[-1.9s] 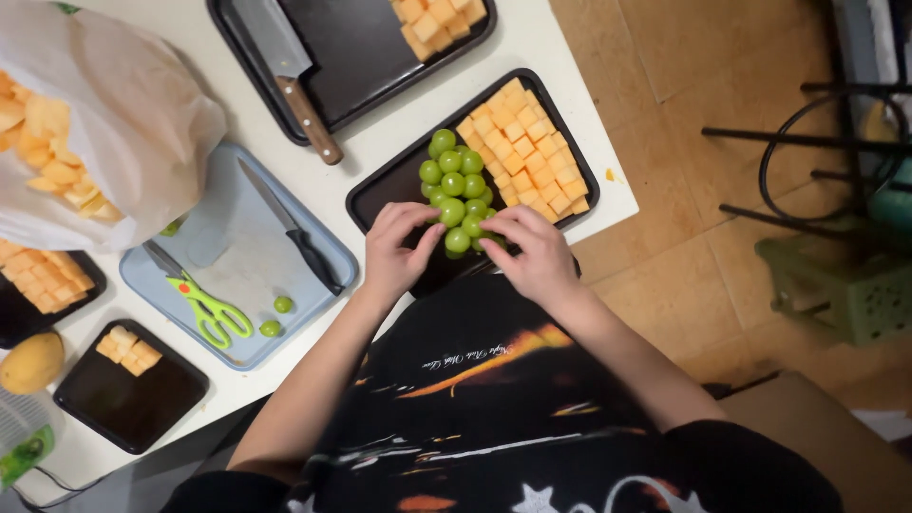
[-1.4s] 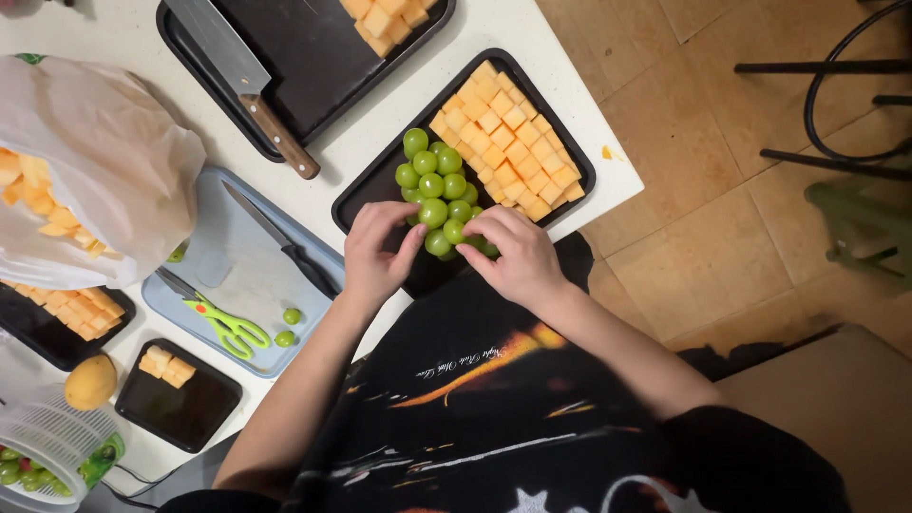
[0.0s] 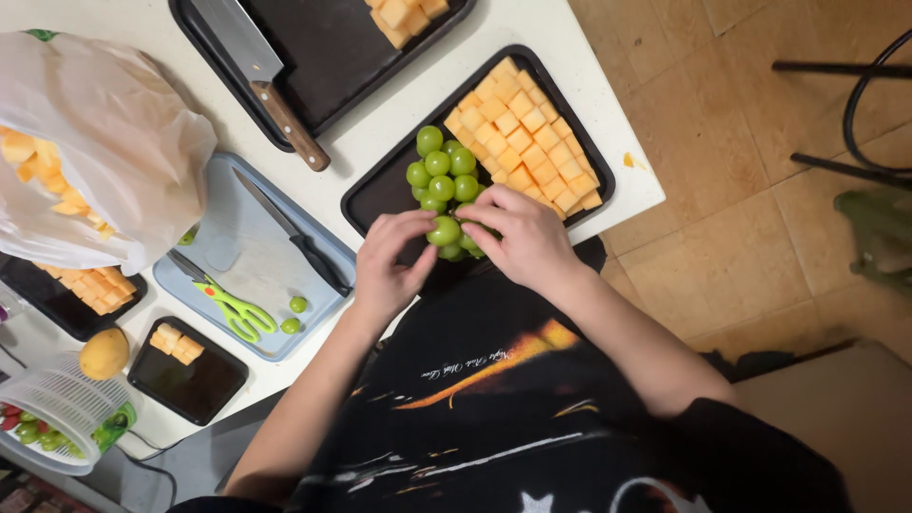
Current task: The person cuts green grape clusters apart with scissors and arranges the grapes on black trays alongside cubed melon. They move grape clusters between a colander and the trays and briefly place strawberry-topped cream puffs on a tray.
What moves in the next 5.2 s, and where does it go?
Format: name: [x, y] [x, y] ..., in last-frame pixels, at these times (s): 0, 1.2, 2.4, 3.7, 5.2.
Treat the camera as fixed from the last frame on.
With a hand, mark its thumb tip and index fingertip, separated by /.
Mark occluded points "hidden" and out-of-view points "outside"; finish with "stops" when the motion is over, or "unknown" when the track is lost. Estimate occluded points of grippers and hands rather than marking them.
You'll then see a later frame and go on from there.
green-handled scissors: [222, 296] [222, 296] [202, 295] [233, 396] [213, 306]
small green grape cluster: [447, 231] [236, 373] [117, 432] [154, 388] [352, 335]
left hand: [435, 245]/[429, 226] [203, 377]/[221, 360] [88, 447]/[96, 405] [124, 402]/[129, 352] [338, 373]/[324, 345]
right hand: [466, 228]/[464, 214] [251, 151]/[252, 135] [244, 325]/[260, 302] [271, 461]/[283, 412] [375, 345]/[387, 309]

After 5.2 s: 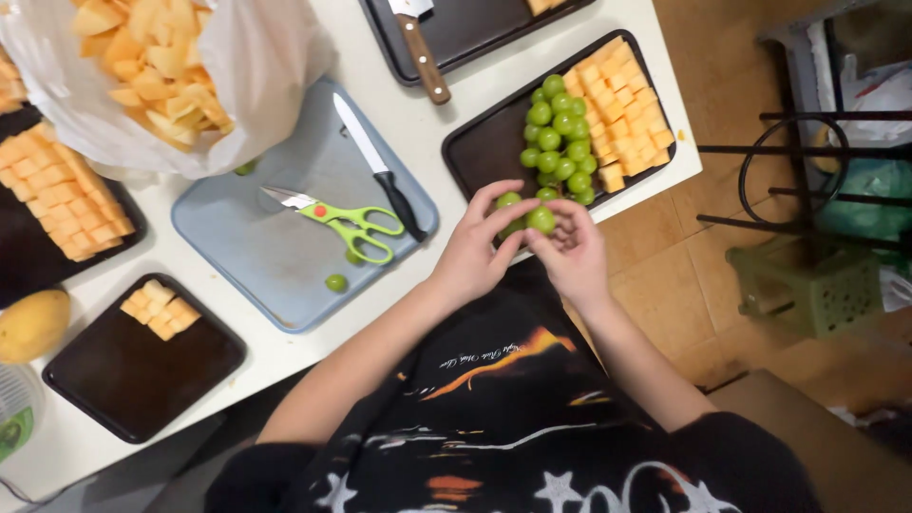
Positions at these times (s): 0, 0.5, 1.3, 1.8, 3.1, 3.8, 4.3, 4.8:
small green grape cluster: [524, 215] [567, 142] [562, 143] [562, 134] [562, 134] hidden hidden hidden
left hand: [522, 238]/[533, 200] [558, 158]/[556, 132] [556, 166]/[540, 140] [533, 168]/[524, 151] [292, 277]/[288, 266] [55, 413]/[39, 414] outside outside
right hand: [530, 233]/[543, 204] [576, 151]/[586, 132] [583, 147]/[589, 124] [614, 156]/[617, 140] [357, 255]/[353, 235] [291, 274]/[290, 262] [136, 375]/[134, 360] [144, 364]/[146, 349]

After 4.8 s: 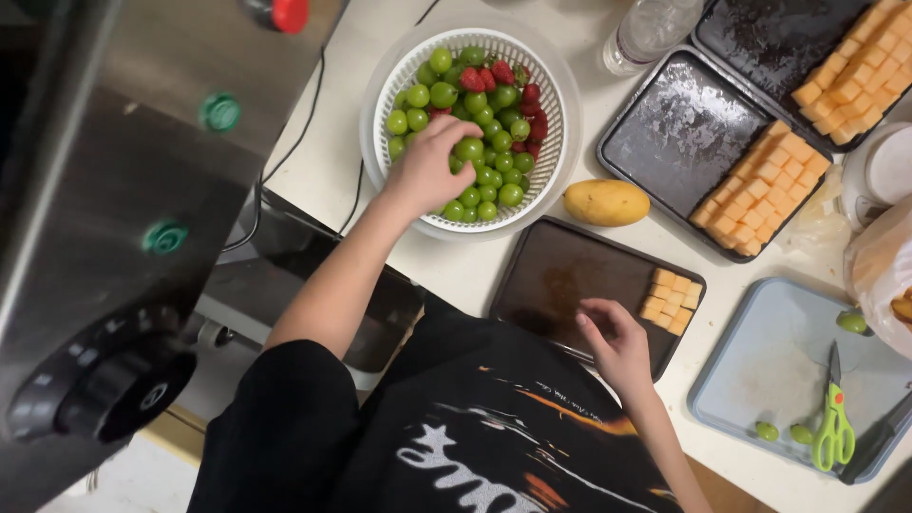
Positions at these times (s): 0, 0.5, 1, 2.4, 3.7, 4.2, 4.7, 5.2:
green-handled scissors: [834, 409] [834, 409] [834, 409] [834, 409] [856, 510] outside [860, 499] [862, 493]
single green grape: hidden [517, 130] [599, 230] [630, 359] [788, 387] [814, 411] stops
left hand: [468, 168]/[475, 138] [515, 141]/[505, 134] [575, 239]/[580, 233] [620, 371]/[622, 356] [793, 392]/[787, 394] [820, 420]/[812, 419] [818, 424]/[811, 417] [822, 419]/[811, 411]
right hand: [580, 319]/[582, 305] [584, 314]/[588, 302] [614, 334]/[609, 320] [641, 376]/[640, 354] outside outside outside outside

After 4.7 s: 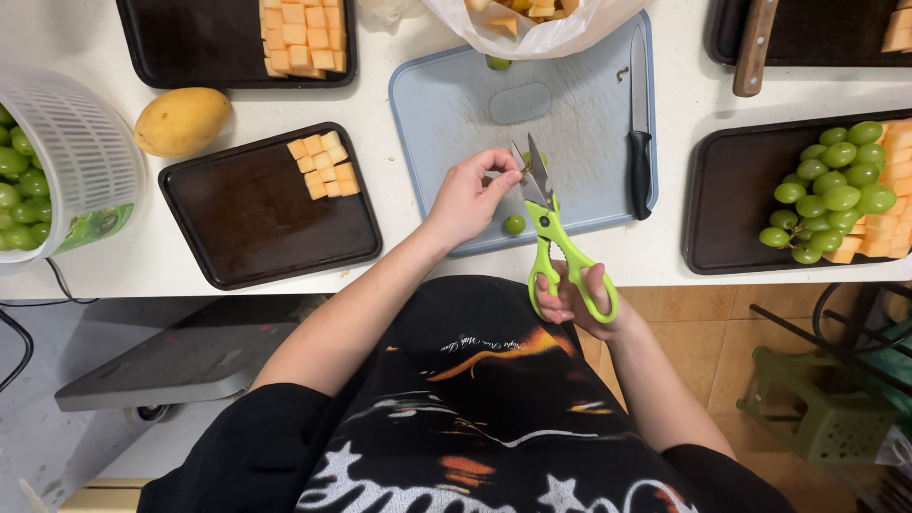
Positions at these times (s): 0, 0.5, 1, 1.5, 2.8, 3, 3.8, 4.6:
green-handled scissors: [551, 231] [549, 223] [544, 227] [569, 204] [587, 150] stops
single green grape: [533, 161] [532, 158] [526, 159] [506, 201] [508, 201] [548, 210] hidden [757, 232]
single green grape: [514, 224] [514, 224] [514, 224] [514, 224] [567, 248] [689, 288] [810, 260] [820, 241]
small grape stem piece: [514, 172] [514, 172] [515, 173] [480, 144] [505, 174] stops
left hand: [516, 176]/[515, 172] [514, 168]/[510, 167] [508, 170]/[504, 170] [475, 148]/[475, 144] [506, 213]/[509, 189] [543, 220]/[541, 197] [753, 197]/[744, 186] [746, 224]/[727, 212]
right hand: [612, 266]/[546, 288] [606, 261]/[545, 282] [592, 262]/[542, 280] [568, 232]/[557, 251] [553, 250]/[564, 234] [669, 278]/[685, 265] [780, 257]/[808, 245] [798, 250]/[816, 237]

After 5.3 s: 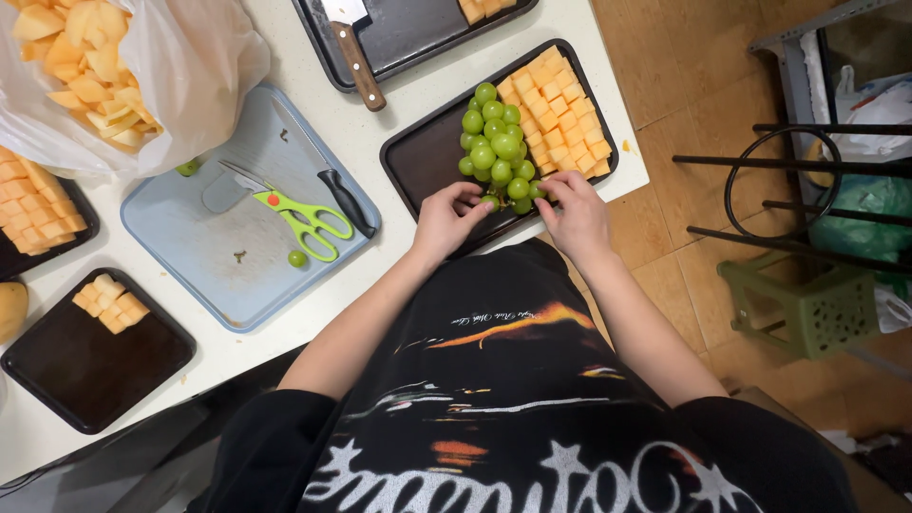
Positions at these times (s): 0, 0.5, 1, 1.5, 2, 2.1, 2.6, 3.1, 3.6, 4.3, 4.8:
green-handled scissors: [288, 208] [288, 208] [288, 208] [288, 208] [331, 226] [353, 264] [509, 263] [518, 260] [521, 252] [517, 252] [535, 262]
left hand: [490, 206]/[479, 194] [492, 202]/[483, 190] [404, 248]/[400, 238] [311, 271]/[310, 263] [311, 258]/[314, 250] [319, 248]/[323, 240] [480, 190]/[478, 186] [477, 188]/[476, 183] [478, 187]/[476, 184] [486, 190]/[483, 188] [406, 202]/[400, 199]
right hand: [537, 202]/[541, 188] [539, 214]/[543, 198] [444, 270]/[441, 259] [381, 249]/[381, 239] [378, 267]/[392, 250] [391, 304]/[393, 286] [550, 291]/[505, 306] [550, 288]/[517, 309] [552, 276]/[522, 302] [530, 272]/[521, 301] [585, 270]/[543, 317]

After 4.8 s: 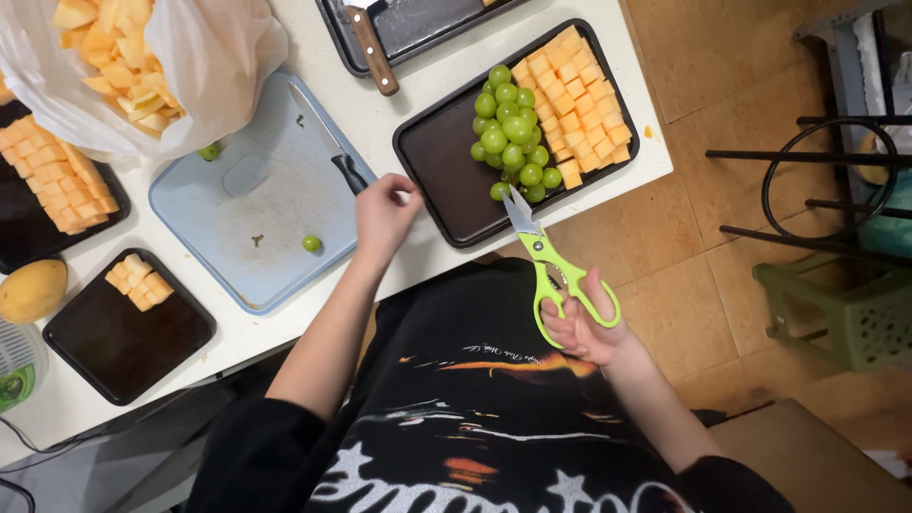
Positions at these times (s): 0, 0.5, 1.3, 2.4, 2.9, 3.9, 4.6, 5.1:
green-handled scissors: [544, 255] [546, 242] [542, 241] [546, 242] [555, 260] [569, 261] [574, 255] [573, 251]
single green grape: [499, 191] [499, 191] hidden hidden [476, 185] [499, 191] stops
left hand: [418, 194]/[412, 191] [381, 200]/[376, 196] [499, 184]/[496, 183] [506, 184]/[499, 187] [468, 190]/[465, 190] [494, 173]/[493, 171] [511, 186]/[499, 174] [493, 160]/[490, 137]
right hand: [599, 266]/[554, 314] [603, 254]/[563, 299] [592, 252]/[550, 298] [559, 269]/[562, 292] [599, 281]/[564, 285] [613, 286]/[574, 317] [612, 281]/[575, 315] [613, 278]/[576, 313]

